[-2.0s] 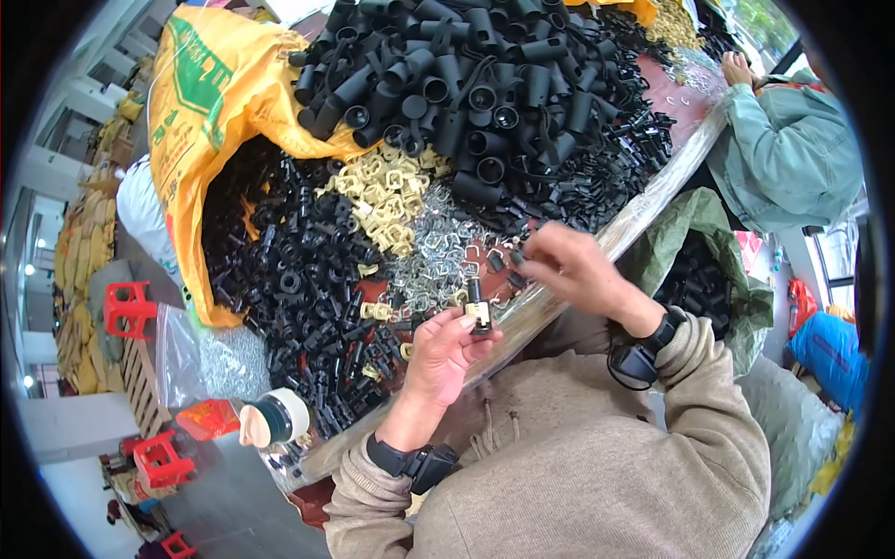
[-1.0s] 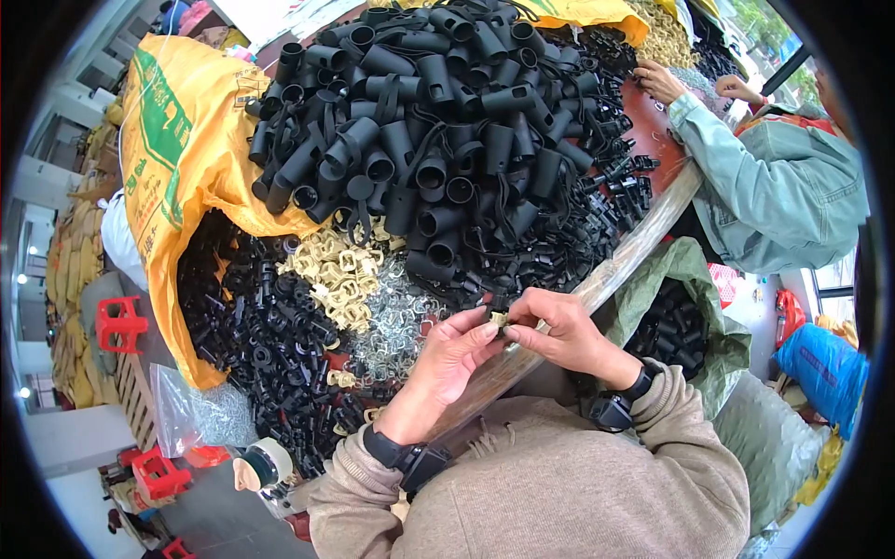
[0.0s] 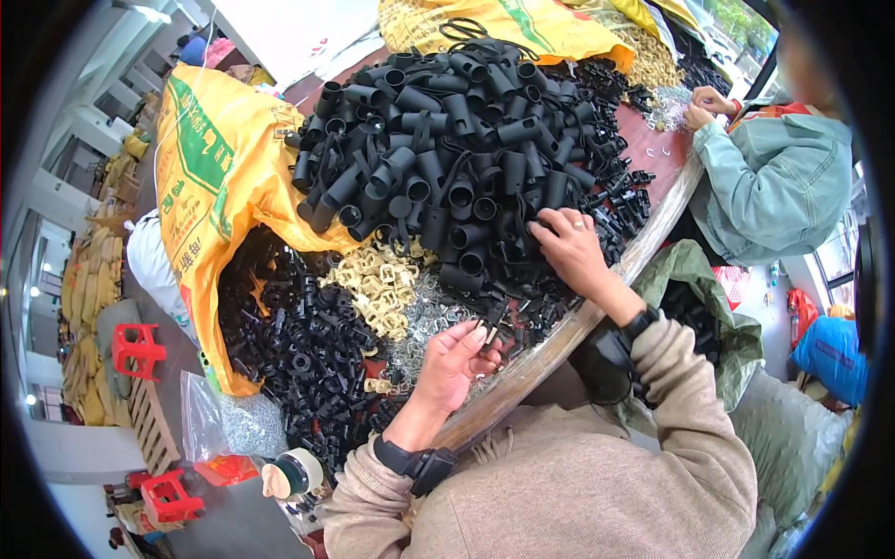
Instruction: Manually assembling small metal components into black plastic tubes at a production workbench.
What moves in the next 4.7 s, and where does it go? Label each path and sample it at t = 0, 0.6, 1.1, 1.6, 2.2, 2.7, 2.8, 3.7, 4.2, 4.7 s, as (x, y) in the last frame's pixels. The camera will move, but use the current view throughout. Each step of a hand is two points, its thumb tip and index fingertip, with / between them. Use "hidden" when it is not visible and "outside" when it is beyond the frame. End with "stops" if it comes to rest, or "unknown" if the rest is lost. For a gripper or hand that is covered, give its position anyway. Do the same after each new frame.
black plastic core with cream clip: (489, 333) (472, 315) (479, 333) (482, 336) hidden hidden hidden hidden hidden hidden
black plastic tube with strap: (536, 235) (521, 295) (523, 326) (518, 334) (509, 344) (515, 355) (514, 360) (514, 343) (527, 350) (601, 345)
left hand: (476, 330)/(491, 326) (462, 319)/(469, 303) (485, 336)/(485, 317) (482, 338)/(485, 323) (479, 332)/(484, 323) (489, 335)/(491, 314) (489, 333)/(491, 311) (505, 352)/(501, 308) (515, 354)/(514, 321) (490, 369)/(475, 332)
right hand: (547, 244)/(541, 225) (530, 294)/(516, 284) (520, 294)/(501, 324) (521, 300)/(509, 327) (519, 311)/(501, 339) (537, 368)/(485, 313) (526, 401)/(478, 322) (520, 363)/(492, 308) (539, 346)/(502, 325) (616, 346)/(586, 331)

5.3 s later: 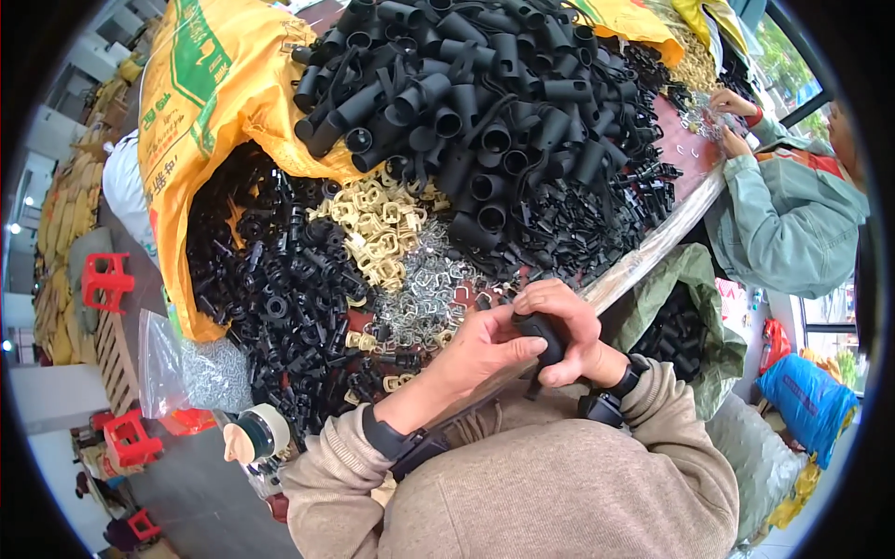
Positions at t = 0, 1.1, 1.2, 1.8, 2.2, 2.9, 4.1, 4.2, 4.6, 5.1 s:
black plastic tube with strap: (541, 337) (514, 329) (512, 333) hidden hidden hidden hidden hidden hidden hidden
black plastic core: hidden hidden hidden hidden hidden hidden (336, 340) (334, 337) (345, 343) (360, 352)
left hand: (539, 346)/(547, 321) (528, 355)/(519, 325) (522, 358)/(514, 327) (426, 387)/(426, 361) (424, 384)/(423, 359) (370, 347)/(362, 326) (346, 359)/(333, 323) (346, 357)/(333, 324) (367, 364)/(353, 354) (370, 361)/(367, 339)
right hand: (537, 381)/(534, 301) (497, 369)/(492, 282) (494, 374)/(490, 284) (670, 327)/(671, 299) (507, 320)/(513, 313) (513, 312)/(510, 306) (512, 314)/(512, 309) (511, 314)/(510, 309) (506, 320)/(505, 313) (470, 332)/(476, 321)

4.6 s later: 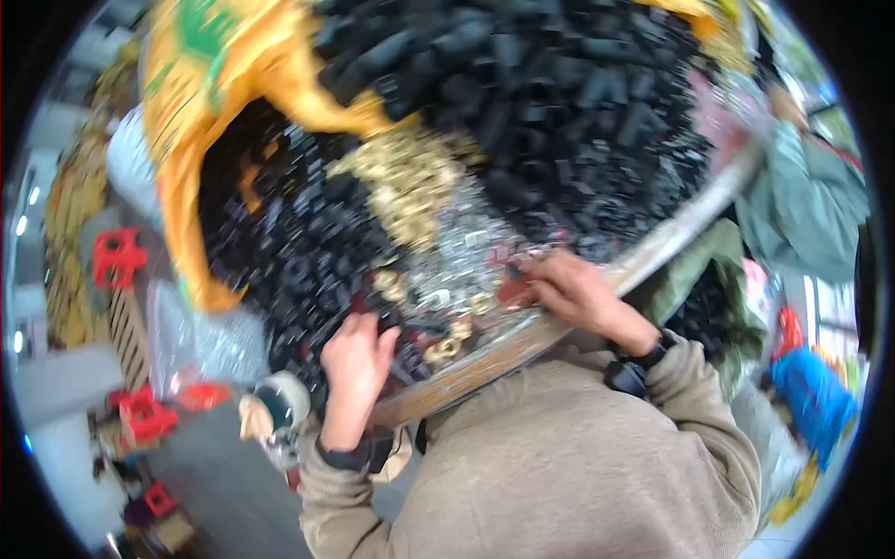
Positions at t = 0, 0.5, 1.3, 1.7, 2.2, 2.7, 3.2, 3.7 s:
black plastic core: (367, 312) (384, 321) (509, 294) (511, 291) (495, 294) (472, 295) (470, 302) (478, 294)
left hand: (389, 333)/(374, 322) (394, 330)/(391, 307) (498, 299)/(514, 283) (506, 311)/(521, 296) (480, 304)/(499, 289) (456, 308)/(477, 289) (458, 318)/(478, 287) (474, 316)/(478, 280)
right hand: (539, 285)/(537, 277) (502, 298)/(508, 286) (522, 312)/(520, 304) (522, 316)/(524, 311) (519, 297)/(516, 287) (505, 285)/(501, 265) (502, 282)/(496, 269) (494, 282)/(503, 290)

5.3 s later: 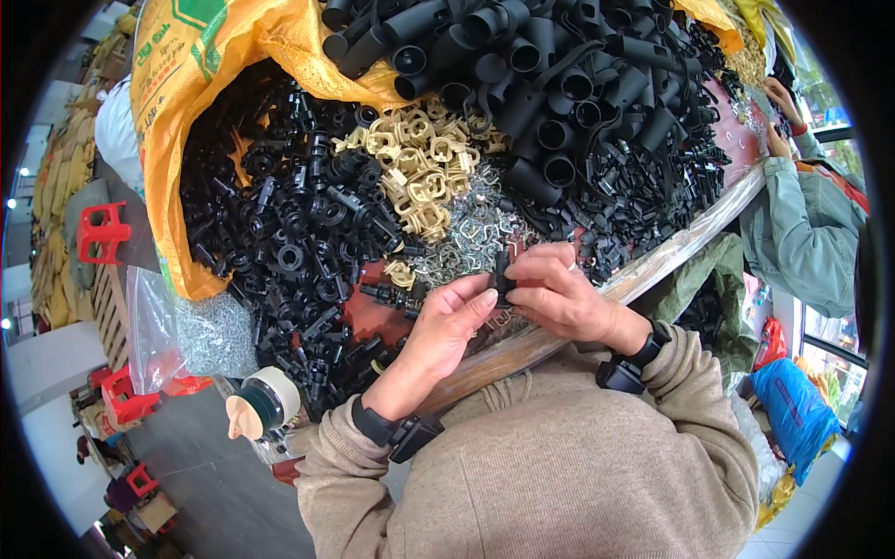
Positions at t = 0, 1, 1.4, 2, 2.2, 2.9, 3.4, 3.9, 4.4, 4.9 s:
black plastic core: (501, 279) (484, 278) (510, 297) (509, 295) (510, 296) (499, 294) (472, 290) stops
left hand: (491, 293)/(503, 274) (471, 289)/(483, 274) (495, 311)/(507, 282) (493, 311)/(507, 282) (493, 311)/(507, 284) (484, 308)/(498, 280) (456, 307)/(470, 283) stops
right hand: (526, 307)/(518, 295) (528, 293)/(527, 286) (523, 289)/(526, 289) (523, 294)/(519, 300) (522, 294)/(519, 300) (528, 289)/(531, 287) (522, 275)/(523, 267) (515, 274)/(521, 267) (520, 281)/(521, 273) (530, 282)/(529, 270)

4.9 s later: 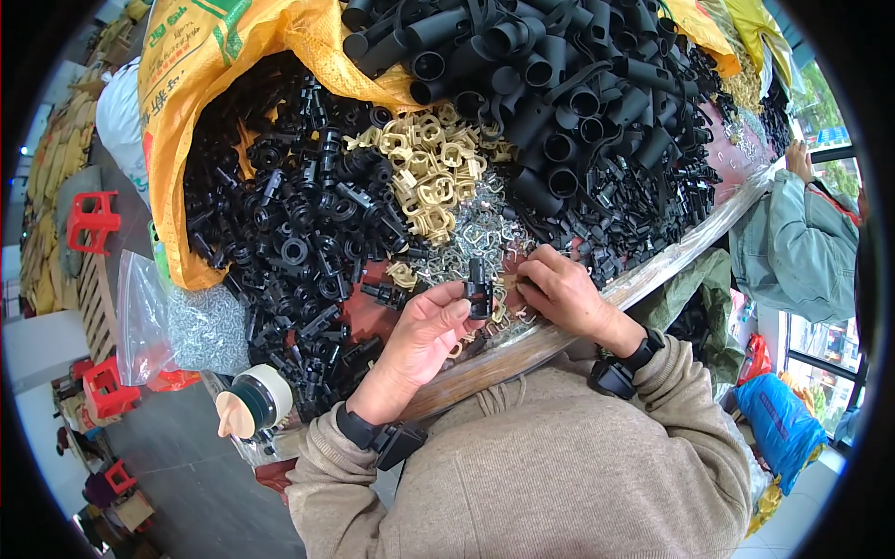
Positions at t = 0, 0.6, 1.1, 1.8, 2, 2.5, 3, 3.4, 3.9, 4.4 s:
black plastic core: (477, 291) (482, 288) (499, 286) (507, 285) (505, 289) (505, 284) (497, 280) (486, 274) (481, 276) (507, 278)
small metal wire clip: hidden hidden hidden hidden (517, 289) (520, 300) (510, 292) (500, 277) (499, 276) (536, 272)
left hand: (461, 307)/(475, 286) (463, 303)/(474, 284) (481, 306)/(490, 286) (489, 305)/(499, 287) (489, 305)/(504, 283) (488, 299)/(507, 282) (485, 297)/(496, 276) (471, 291)/(486, 269) (467, 295)/(476, 274) (492, 291)/(500, 277)
right hand: (527, 289)/(527, 277) (524, 289)/(523, 286) (510, 312)/(514, 305) (514, 307)/(520, 301) (530, 293)/(527, 282) (528, 309)/(528, 298) (513, 300)/(513, 283) (508, 283)/(512, 268) (510, 280)/(511, 274) (542, 272)/(544, 276)

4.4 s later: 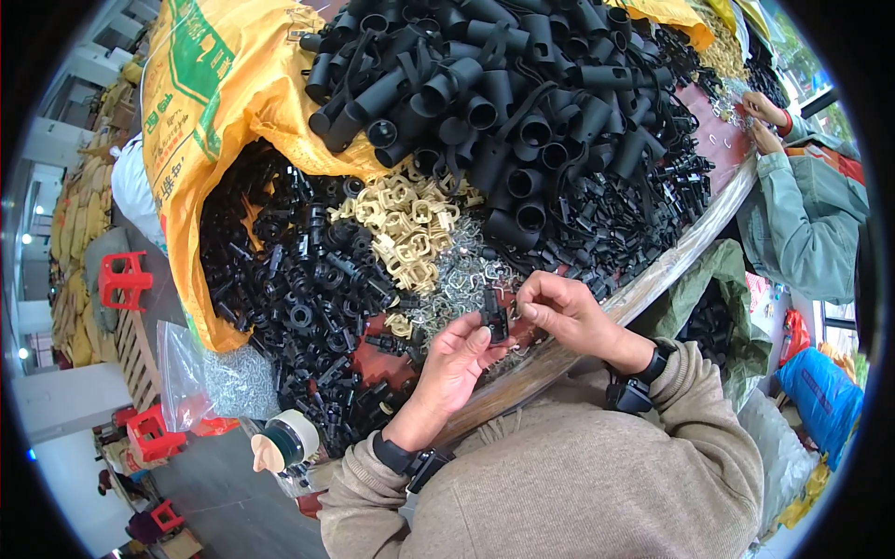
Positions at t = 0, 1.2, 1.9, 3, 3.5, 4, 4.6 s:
black plastic core: (494, 317) (485, 332) (484, 324) (454, 339) (495, 352) (496, 377) (483, 334)
small metal wire clip: (517, 309) (492, 343) (490, 339) (459, 347) hidden hidden hidden
cream plastic clip: hidden hidden hidden hidden (503, 350) (500, 369) (483, 350)
left hand: (479, 332)/(488, 316) (473, 346)/(485, 331) (476, 341)/(488, 323) (444, 353)/(455, 338) (478, 351)/(496, 341) (485, 366)/(508, 367) (481, 355)/(487, 334)
right hand: (523, 309)/(527, 311) (501, 339)/(507, 333) (502, 335)/(504, 331) (497, 345)/(493, 330) (514, 363)/(496, 337) (511, 382)/(491, 362) (582, 263)/(587, 255)

